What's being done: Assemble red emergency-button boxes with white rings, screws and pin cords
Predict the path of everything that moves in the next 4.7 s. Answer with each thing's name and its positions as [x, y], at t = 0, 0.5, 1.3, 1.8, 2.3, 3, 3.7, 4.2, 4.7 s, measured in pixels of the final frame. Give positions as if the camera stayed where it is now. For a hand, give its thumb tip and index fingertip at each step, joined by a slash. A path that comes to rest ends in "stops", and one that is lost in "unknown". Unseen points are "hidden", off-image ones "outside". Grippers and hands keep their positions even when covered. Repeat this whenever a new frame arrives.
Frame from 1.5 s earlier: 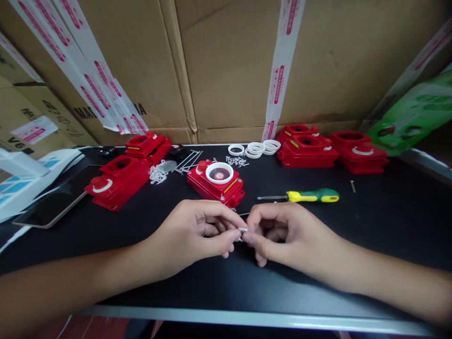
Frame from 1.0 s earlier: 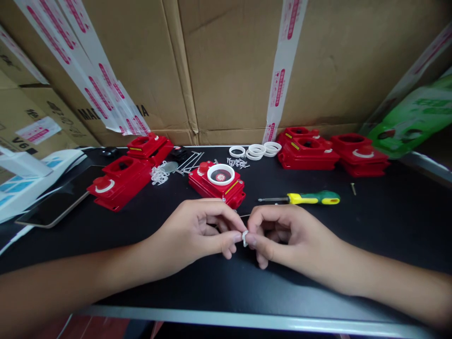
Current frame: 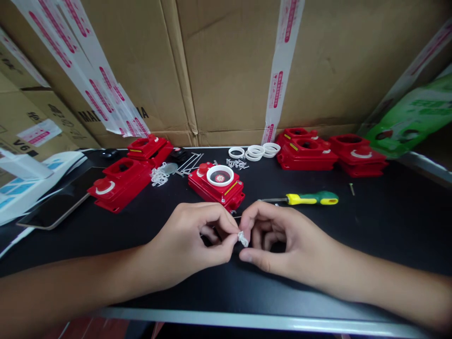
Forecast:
white cord: [242, 238] [237, 236] [239, 237] [241, 234] [240, 231] [210, 220] [238, 197] [229, 202] [226, 195]
metal T-shaped pin: hidden hidden hidden hidden hidden [189, 243] [203, 235] [230, 223] [231, 221]
metal T-handle hook tool: [238, 218] [238, 218] [238, 218] [238, 218] [238, 218] [246, 218] [277, 185] [278, 183] [271, 195]
left hand: [236, 240]/[232, 244] [229, 243]/[226, 244] [223, 252]/[218, 250] [211, 245]/[210, 248] [208, 245]/[206, 248] [204, 203]/[196, 208] [201, 213]/[201, 211] [183, 222]/[176, 225] [187, 199]/[177, 214]
right hand: [237, 266]/[245, 240] [241, 249]/[250, 248] [261, 243]/[266, 245] [267, 234]/[269, 238] [270, 232]/[274, 236] [261, 217]/[256, 221] [288, 180]/[310, 203] [288, 182]/[313, 196] [282, 186]/[309, 203]

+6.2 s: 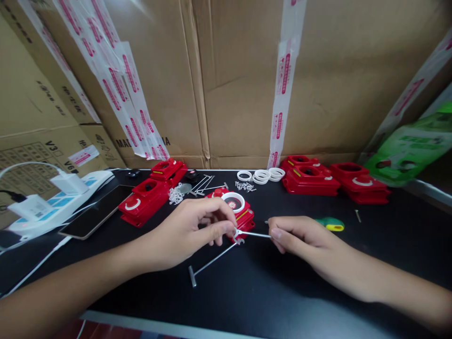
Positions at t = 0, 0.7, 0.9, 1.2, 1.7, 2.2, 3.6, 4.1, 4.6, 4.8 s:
white cord: [237, 234] [233, 227] [232, 227] [228, 220] [219, 213] [249, 224] hidden [221, 266] [255, 269] [245, 264]
metal T-shaped pin: [214, 260] [214, 260] [214, 260] [214, 260] [214, 260] [214, 260] hidden [172, 307] stops
metal T-handle hook tool: [260, 234] [261, 245] [261, 244] [261, 246] [259, 245] [283, 230] [283, 189] [272, 204] stops
left hand: [235, 225]/[233, 233] [231, 209]/[229, 222] [226, 203]/[226, 217] [216, 189]/[217, 203] [200, 177]/[201, 184] [232, 235]/[247, 231] unknown
right hand: [265, 227]/[287, 252] [274, 245]/[290, 258] [274, 244]/[286, 258] [275, 245]/[286, 260] [272, 246]/[283, 259] [284, 232]/[316, 254] [286, 194]/[289, 200] [270, 232]/[260, 207] [273, 263]/[263, 268] [273, 269]/[261, 254]

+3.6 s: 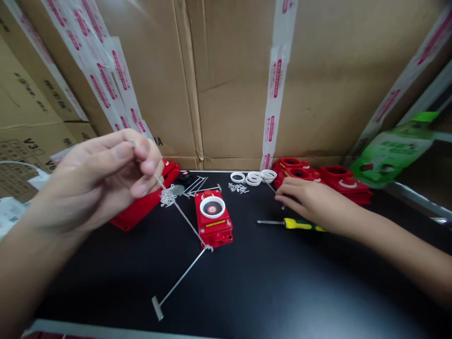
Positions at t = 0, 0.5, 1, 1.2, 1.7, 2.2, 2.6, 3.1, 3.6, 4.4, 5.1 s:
white cord: hidden [211, 271] [246, 273] [236, 268] [236, 284] [231, 305] [249, 265] [233, 249] [244, 252] [251, 263] [244, 248]
metal T-handle hook tool: [274, 191] [264, 206] stops
right hand: [277, 196]/[280, 202] [261, 235]/[252, 209] [264, 266]/[253, 271] [264, 272]/[252, 258] [258, 281]/[244, 280] [275, 315]/[231, 295] [261, 246]/[256, 245] [257, 260]/[240, 259] [252, 252]/[244, 253] [253, 247]/[260, 261] [252, 227]/[257, 239]

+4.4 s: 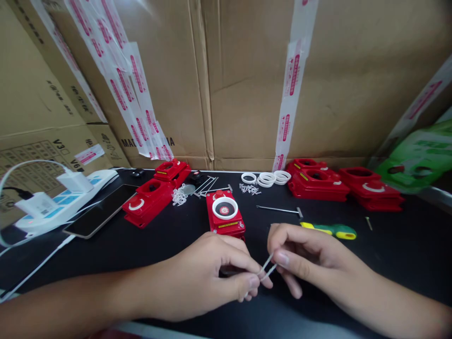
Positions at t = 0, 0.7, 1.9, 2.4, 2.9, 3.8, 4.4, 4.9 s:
white cord: [267, 268] [260, 252] [260, 272] [260, 276] [258, 280] [260, 269] [258, 270] [257, 262]
left hand: [259, 282]/[274, 293] [258, 281]/[257, 284] [267, 286]/[270, 294] [267, 289]/[270, 292] [268, 293]/[268, 294] [266, 277]/[267, 282] [265, 278]/[263, 284] [262, 272]/[257, 278]
right hand: [270, 252]/[276, 268] [268, 231]/[273, 244] [274, 284]/[270, 292] [271, 280]/[278, 294] [268, 287]/[269, 299] [255, 256]/[262, 268] [262, 268]/[263, 281] [265, 262]/[262, 273]

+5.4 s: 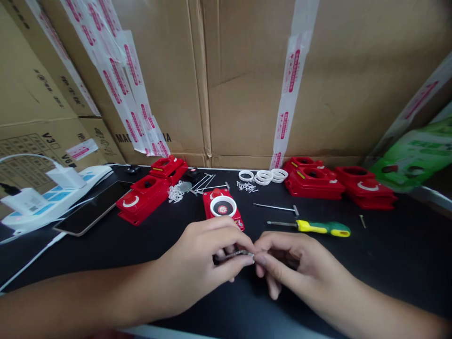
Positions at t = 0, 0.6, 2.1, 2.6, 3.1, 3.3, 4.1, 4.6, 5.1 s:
white cord: [248, 254] [251, 262] [253, 264] [253, 270] [252, 264] [250, 266] [254, 267] [256, 268] [258, 270]
left hand: [247, 259]/[254, 258] [255, 260]/[248, 266] [259, 260]/[251, 268] [259, 267]/[252, 274] [261, 262]/[250, 269] [262, 262]/[249, 268] [260, 281]/[250, 276] [252, 281]/[244, 281] [248, 278]/[242, 281]
right hand: [250, 253]/[256, 273] [252, 258]/[259, 276] [257, 258]/[260, 270] [256, 258]/[263, 270] [264, 266]/[254, 264] [265, 268]/[256, 263] [265, 265]/[264, 271] [271, 264]/[270, 275] [279, 266]/[278, 267]

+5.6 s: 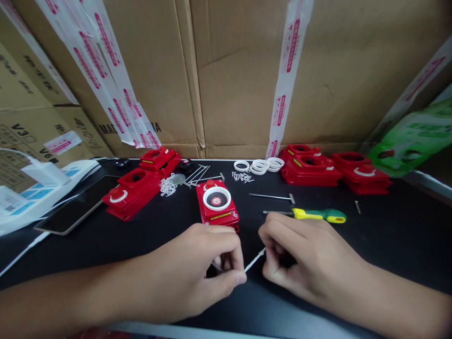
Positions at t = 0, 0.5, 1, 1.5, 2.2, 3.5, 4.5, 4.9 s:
red button box with white ring: [217, 204] [217, 204] [217, 204] [216, 213] [249, 220] hidden [448, 196] [448, 196]
white cord: [254, 261] [256, 261] [248, 252] [223, 254] [223, 254] [223, 254] hidden hidden
left hand: [245, 277]/[236, 282] [244, 282]/[238, 284] [237, 250]/[240, 250] [199, 204]/[213, 195] [234, 258]/[262, 241] [245, 293]/[262, 280] [177, 169]/[181, 170] [178, 180]/[180, 182]
right hand: [273, 246]/[271, 252] [276, 244]/[274, 250] [268, 249]/[254, 234] [265, 236]/[250, 221] [257, 247]/[262, 211] unknown

